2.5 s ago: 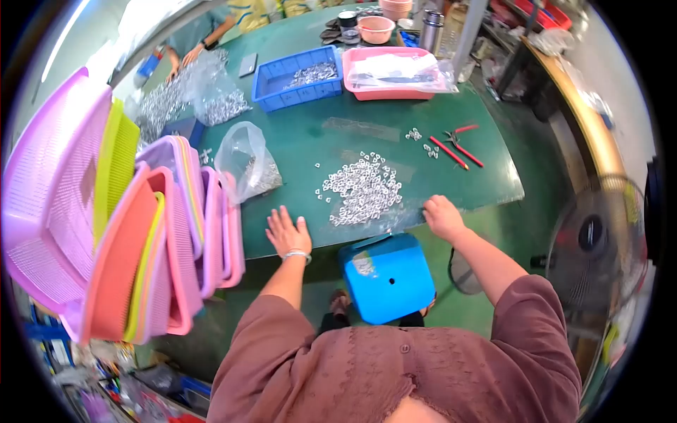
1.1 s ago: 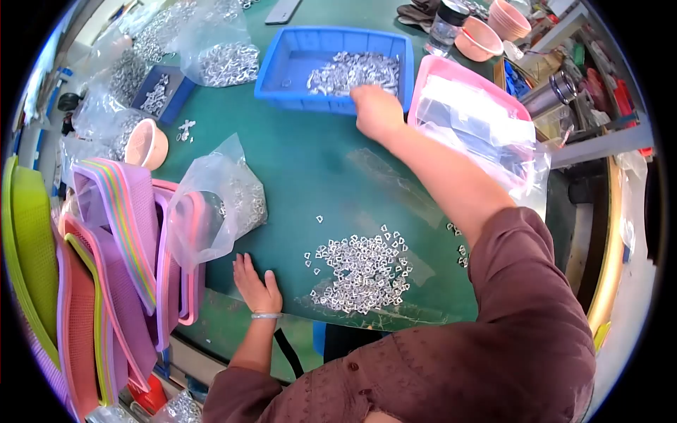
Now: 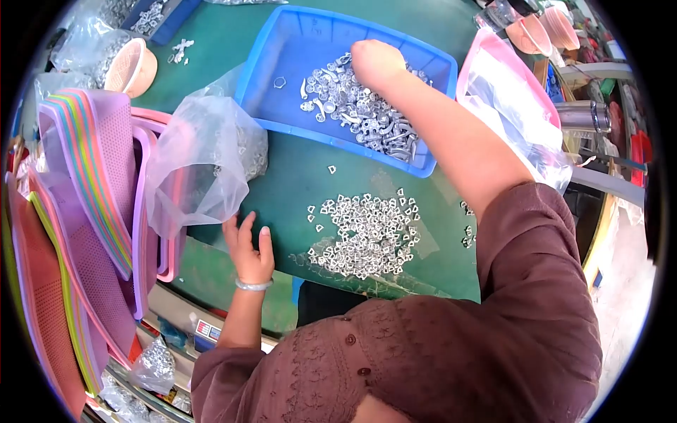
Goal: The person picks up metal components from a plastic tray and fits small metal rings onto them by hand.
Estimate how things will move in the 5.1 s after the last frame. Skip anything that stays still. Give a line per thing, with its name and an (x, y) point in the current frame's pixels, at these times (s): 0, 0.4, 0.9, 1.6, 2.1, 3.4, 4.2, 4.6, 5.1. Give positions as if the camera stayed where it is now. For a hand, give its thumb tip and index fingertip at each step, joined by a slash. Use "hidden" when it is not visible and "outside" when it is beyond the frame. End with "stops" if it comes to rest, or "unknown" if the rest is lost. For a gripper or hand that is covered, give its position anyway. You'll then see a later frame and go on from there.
handful of small metal components: hidden hidden hidden hidden (314, 77) hidden hidden (368, 68) (337, 77)
left hand: (265, 230)/(253, 214) (286, 110)/(317, 101) (253, 53)/(256, 47) (315, 47)/(321, 54) (312, 55)/(312, 65) (375, 94)/(374, 87) (367, 91)/(366, 84) (371, 38)/(384, 53) (345, 49)/(353, 63)
right hand: (364, 64)/(361, 64) (346, 73)/(344, 69) (377, 54)/(371, 54) (358, 38)/(366, 37) (385, 96)/(385, 85) (392, 74)/(390, 75) (401, 67)/(399, 57) (384, 61)/(383, 61) (379, 85)/(379, 83)

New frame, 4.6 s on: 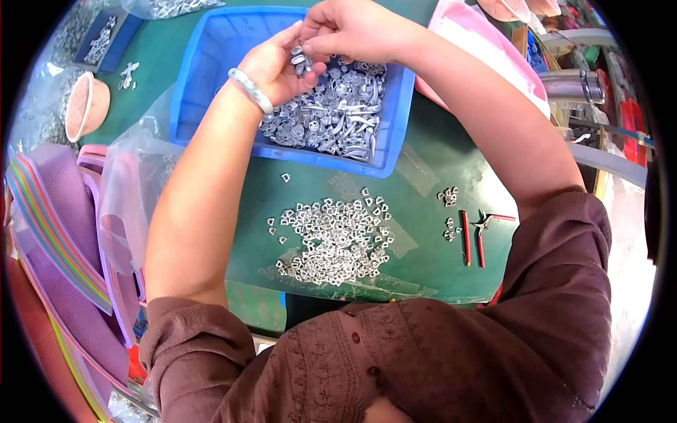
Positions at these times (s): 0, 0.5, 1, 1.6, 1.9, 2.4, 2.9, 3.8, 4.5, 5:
handful of small metal components: (300, 61) (275, 76) (276, 75) (278, 77) (260, 80) (239, 86) (241, 92) hidden (257, 87) hidden
left hand: (303, 25)/(321, 40) (279, 43)/(292, 57) (287, 50)/(299, 53) (293, 48)/(305, 54) (276, 52)/(287, 57) (252, 59)/(260, 63) (250, 61)/(260, 71) (289, 103)/(280, 96) (268, 60)/(271, 64) (308, 74)/(305, 75)
right hand: (315, 50)/(315, 50) (322, 77)/(324, 75) (352, 53)/(349, 54) (370, 73)/(360, 72) (368, 88)/(361, 86) (302, 80)/(292, 75) (281, 80)/(282, 80) (309, 96)/(302, 97) (328, 100)/(326, 96) (345, 99)/(344, 92)

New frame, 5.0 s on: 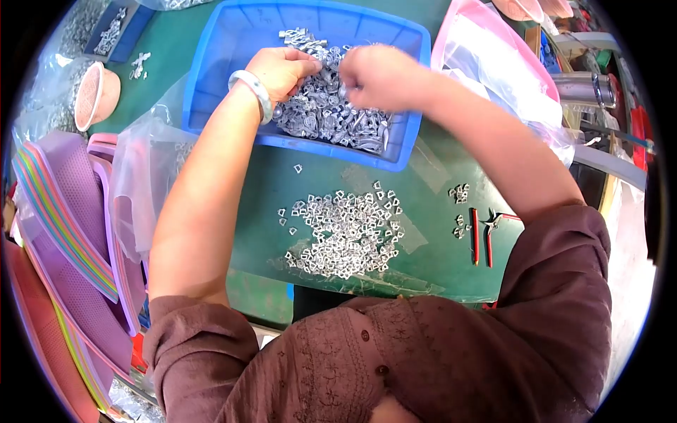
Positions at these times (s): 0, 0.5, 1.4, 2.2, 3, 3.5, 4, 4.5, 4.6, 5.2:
handful of small metal components: hidden hidden (284, 50) (290, 77) (267, 84) (242, 90) (221, 111) (226, 123) (239, 115) (226, 133)
left hand: (322, 66)/(320, 66) (349, 67)/(349, 68) (270, 24)/(300, 20) (280, 43)/(303, 49) (260, 54)/(281, 56) (236, 61)/(254, 55) (197, 84)/(219, 75) (194, 102)/(217, 81) (208, 89)/(233, 73) (211, 102)/(226, 90)
right hand: (359, 91)/(359, 85) (387, 48)/(378, 41) (395, 82)/(389, 82) (336, 56)/(329, 51) (376, 78)/(376, 69) (346, 115)/(336, 120) (341, 107)/(342, 108) (334, 85)/(333, 78) (298, 68)/(299, 64) (362, 90)/(361, 92)

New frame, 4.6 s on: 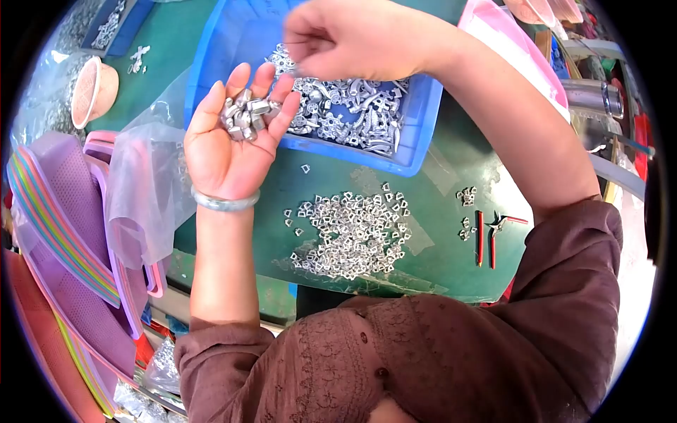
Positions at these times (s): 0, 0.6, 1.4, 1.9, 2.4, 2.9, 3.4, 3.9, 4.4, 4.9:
handful of small metal components: (248, 115) (234, 135) (222, 136) (223, 179) (237, 191) (265, 137) (281, 116) (256, 129) (247, 202) (243, 226)
left hand: (213, 86)/(241, 69) (217, 101)/(233, 88) (208, 103)/(222, 91) (205, 145)/(227, 143) (219, 156)/(243, 165) (236, 102)/(266, 97) (251, 81)/(278, 80) (241, 88)/(257, 86) (221, 170)/(248, 162) (221, 198)/(245, 197)
right hand: (314, 66)/(314, 62) (375, 89)/(373, 91) (360, 68)/(324, 62) (375, 63)/(344, 63) (400, 83)/(387, 91) (400, 87)/(392, 87) (366, 54)/(357, 47) (406, 69)/(400, 69) (324, 124)/(296, 109) (371, 107)/(344, 110)

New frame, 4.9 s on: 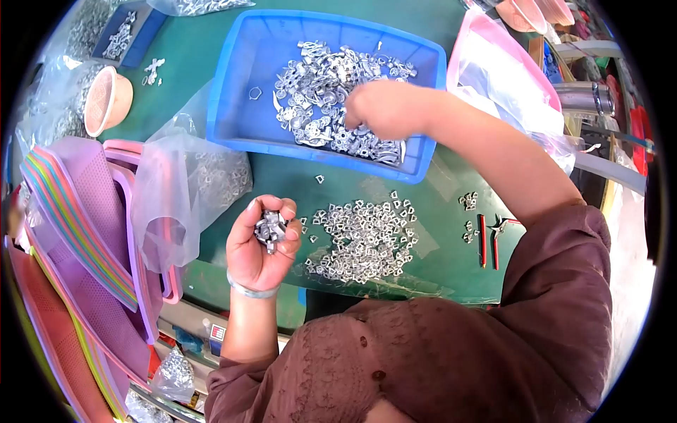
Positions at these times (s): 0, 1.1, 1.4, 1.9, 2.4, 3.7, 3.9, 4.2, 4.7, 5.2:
handful of small metal components: (270, 229) (289, 234) (297, 234) (300, 235) (304, 237) (287, 273) (288, 326) (333, 368) outside outside
left hand: (248, 204)/(272, 202) (272, 211)/(290, 213) (280, 210)/(300, 214) (285, 213)/(305, 216) (291, 214)/(309, 218) (261, 251)/(297, 229) (257, 309)/(285, 298) (304, 359)/(345, 352) outside outside
right hand: (380, 121)/(355, 124) (356, 108)/(348, 105) (355, 109)/(344, 105) (359, 80)/(343, 77) (402, 125)/(386, 131) (343, 271)/(321, 232) (345, 330)/(331, 321) (372, 368)/(372, 360) outside/(372, 420) outside

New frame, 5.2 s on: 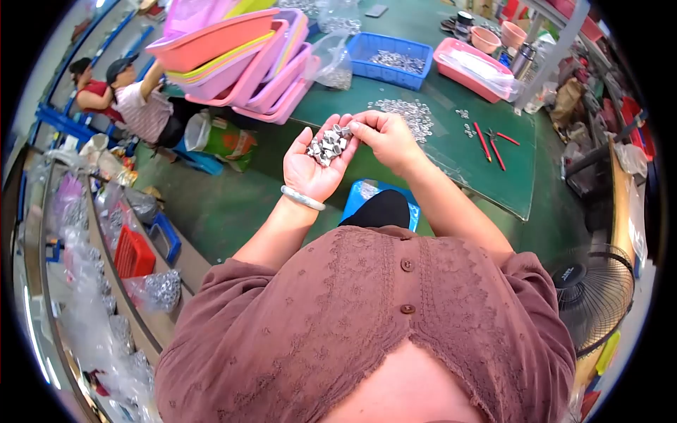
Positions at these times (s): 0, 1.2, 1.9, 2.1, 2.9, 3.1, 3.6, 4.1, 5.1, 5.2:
handful of small metal components: (329, 145) (131, 182) (120, 156) (119, 144) (115, 138) (115, 140) (113, 140) (117, 135) (123, 129) (125, 127)
left hand: (310, 130)/(335, 116) (122, 182)/(130, 167) (116, 157)/(118, 147) (116, 146)/(118, 136) (111, 138)/(118, 128) (109, 141)/(118, 131) (108, 141)/(115, 131) (112, 134)/(120, 125) (124, 123)/(124, 117) (126, 122)/(126, 116)
right hand: (354, 127)/(349, 129) (134, 165)/(134, 165) (122, 146)/(118, 148) (121, 135)/(118, 138) (117, 130)/(114, 129) (117, 131)/(114, 129) (115, 132)/(111, 132) (119, 126)/(116, 126) (115, 130)/(114, 128) (117, 133)/(116, 131)

